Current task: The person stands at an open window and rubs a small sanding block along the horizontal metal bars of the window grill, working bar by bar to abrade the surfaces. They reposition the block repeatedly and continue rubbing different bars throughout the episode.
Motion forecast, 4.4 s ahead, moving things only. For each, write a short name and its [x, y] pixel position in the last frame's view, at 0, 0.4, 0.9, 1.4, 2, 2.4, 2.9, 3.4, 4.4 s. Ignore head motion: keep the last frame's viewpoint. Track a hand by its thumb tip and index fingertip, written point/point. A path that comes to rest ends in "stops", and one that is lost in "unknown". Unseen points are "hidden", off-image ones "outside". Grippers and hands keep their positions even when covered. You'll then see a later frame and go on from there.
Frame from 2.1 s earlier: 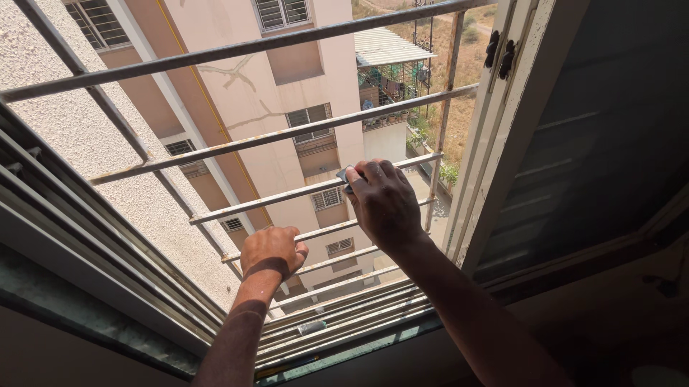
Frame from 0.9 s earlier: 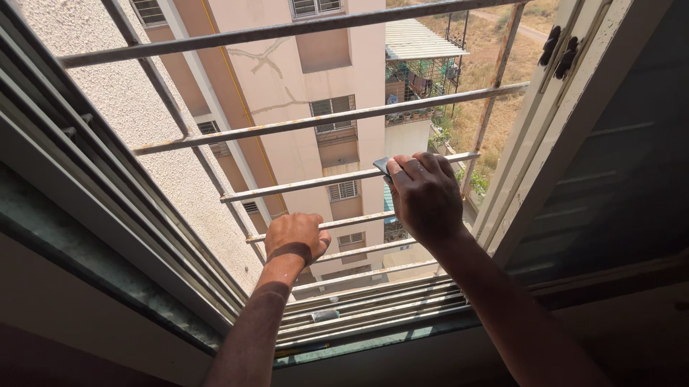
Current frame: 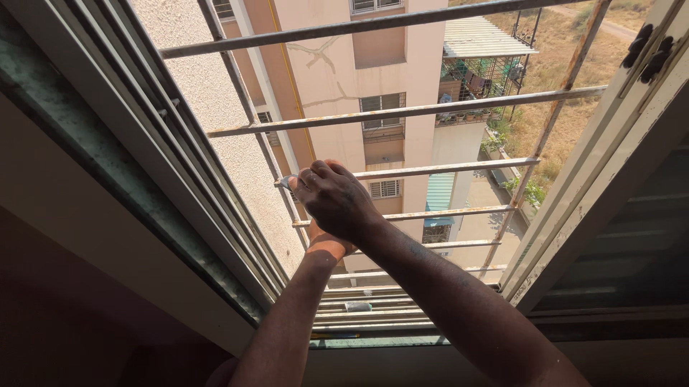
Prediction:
small dark grey sandpaper piece: [286, 185] [380, 171] [477, 163] [479, 166] [423, 169] [362, 178] [358, 180] [354, 175] [348, 176]
left hand: [366, 231]/[345, 200] [366, 227]/[360, 224] [365, 228]/[360, 224] [366, 227]/[360, 222] [367, 226]/[360, 223] [366, 226]/[359, 225] [363, 199]/[348, 180] [345, 186]/[344, 185] [342, 182]/[340, 172]
right hand: [302, 190]/[298, 180] [396, 183]/[390, 167] [481, 174]/[483, 157] [501, 181]/[484, 155] [433, 176]/[424, 163] [372, 182]/[362, 165] [357, 190]/[349, 171] [369, 177]/[352, 156] [358, 182]/[353, 175]

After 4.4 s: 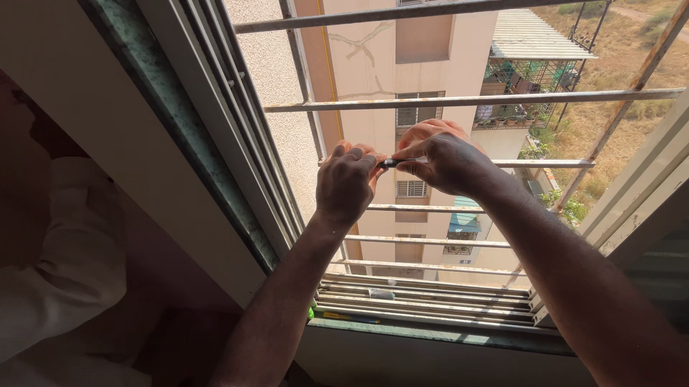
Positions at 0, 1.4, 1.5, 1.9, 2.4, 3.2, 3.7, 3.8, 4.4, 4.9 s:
small dark grey sandpaper piece: [390, 163] [535, 167] [522, 167] [451, 166] [385, 164] [374, 165] [420, 163] [427, 163] [492, 164] [485, 163]
left hand: [383, 169]/[382, 159] [518, 169]/[517, 170] [509, 170]/[507, 168] [442, 172]/[437, 166] [378, 171]/[374, 161] [363, 168]/[361, 159] [407, 165]/[410, 156] [414, 166]/[416, 157] [476, 167]/[480, 158] [467, 170]/[477, 157]
right hand: [399, 170]/[394, 162] [541, 172]/[540, 161] [532, 174]/[530, 162] [459, 174]/[460, 164] [393, 174]/[392, 164] [381, 173]/[382, 158] [426, 178]/[430, 159] [432, 178]/[436, 160] [500, 169]/[504, 157] [497, 169]/[498, 157]

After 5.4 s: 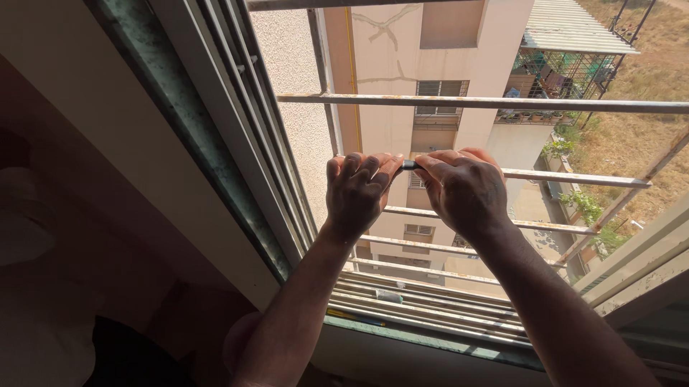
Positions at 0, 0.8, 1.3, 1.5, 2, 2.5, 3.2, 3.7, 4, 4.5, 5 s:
small dark grey sandpaper piece: [408, 166] [348, 160] [349, 136] [347, 100] [353, 99] [352, 101] [356, 94] [428, 96] [517, 100] [667, 105] [682, 107]
left hand: [396, 170]/[399, 157] [337, 163]/[325, 157] [334, 141]/[327, 141] [325, 104]/[317, 106] [339, 98]/[337, 83] [338, 117]/[338, 88] [350, 118]/[352, 89] [416, 124]/[424, 88] [499, 129]/[513, 93] [647, 138]/[629, 137] [652, 136]/[632, 137]
right hand: [416, 172]/[417, 162] [362, 168]/[361, 160] [355, 175]/[372, 129] [354, 179]/[371, 140] [356, 178]/[371, 154] [358, 177]/[370, 158] [359, 181]/[369, 163] [350, 191]/[361, 169] [349, 191]/[361, 167] [358, 199]/[370, 174] [355, 203]/[370, 177]

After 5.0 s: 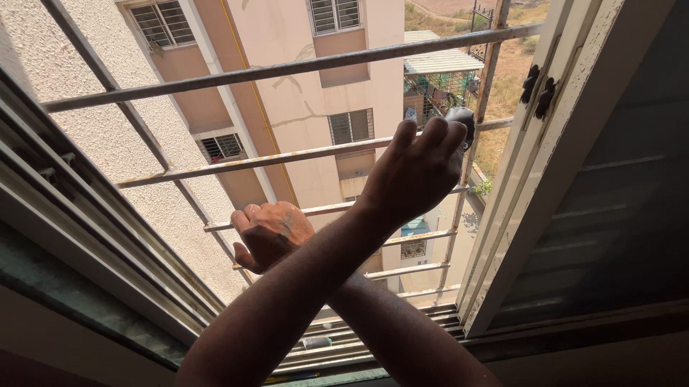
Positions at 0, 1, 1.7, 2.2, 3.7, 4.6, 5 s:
small dark grey sandpaper piece: [459, 127] [359, 149] [433, 136] [445, 133] [261, 159] [444, 131] [470, 126]
left hand: [449, 152]/[437, 155] [349, 168]/[345, 156] [419, 154]/[420, 145] [426, 143]/[432, 140] [257, 168]/[247, 161] [428, 138]/[431, 138] [452, 132]/[459, 128]
right hand: [240, 263]/[249, 234] [231, 249]/[242, 223] [241, 246]/[251, 226] [240, 246]/[250, 227] [248, 244]/[261, 230] [238, 246]/[247, 226] [238, 243]/[249, 227]

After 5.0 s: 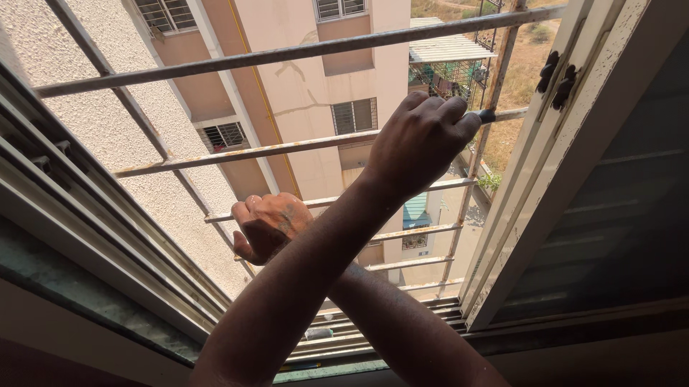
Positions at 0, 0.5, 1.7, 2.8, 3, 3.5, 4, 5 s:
small dark grey sandpaper piece: [481, 117] [421, 126] [218, 156] [378, 137] [430, 127] [479, 118] [360, 135] [190, 156]
left hand: [462, 124]/[470, 119] [399, 132]/[406, 131] [210, 156]/[201, 153] [355, 143]/[354, 142] [408, 132]/[408, 129] [464, 122]/[462, 117] [351, 143]/[339, 142] [197, 162]/[174, 147]

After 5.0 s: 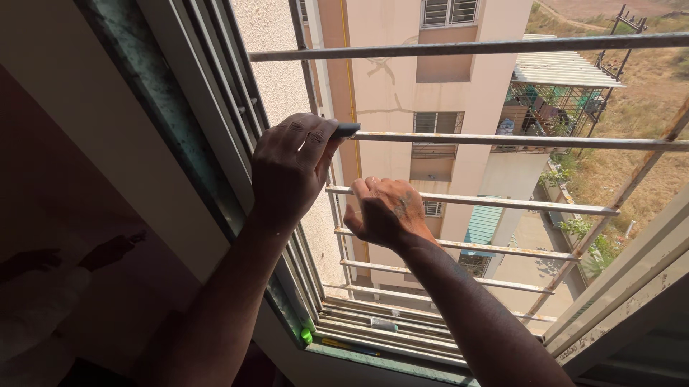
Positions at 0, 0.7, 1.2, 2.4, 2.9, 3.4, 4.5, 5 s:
small dark grey sandpaper piece: [342, 130] [344, 54] [333, 51] [467, 46] [543, 47] [685, 42] [597, 41] [570, 58]
left hand: [345, 137]/[332, 120] [356, 78]/[334, 40] [311, 75]/[317, 33] [443, 72]/[455, 22] [515, 68]/[538, 18] [639, 75]/[630, 59] [560, 51]/[577, 34] [528, 80]/[554, 48]
right hand: [352, 207]/[366, 195] [352, 208]/[366, 197] [351, 206]/[366, 197] [334, 223]/[350, 205] [389, 214]/[401, 192] [472, 203]/[503, 186] [472, 200]/[504, 212] [472, 199]/[505, 212]

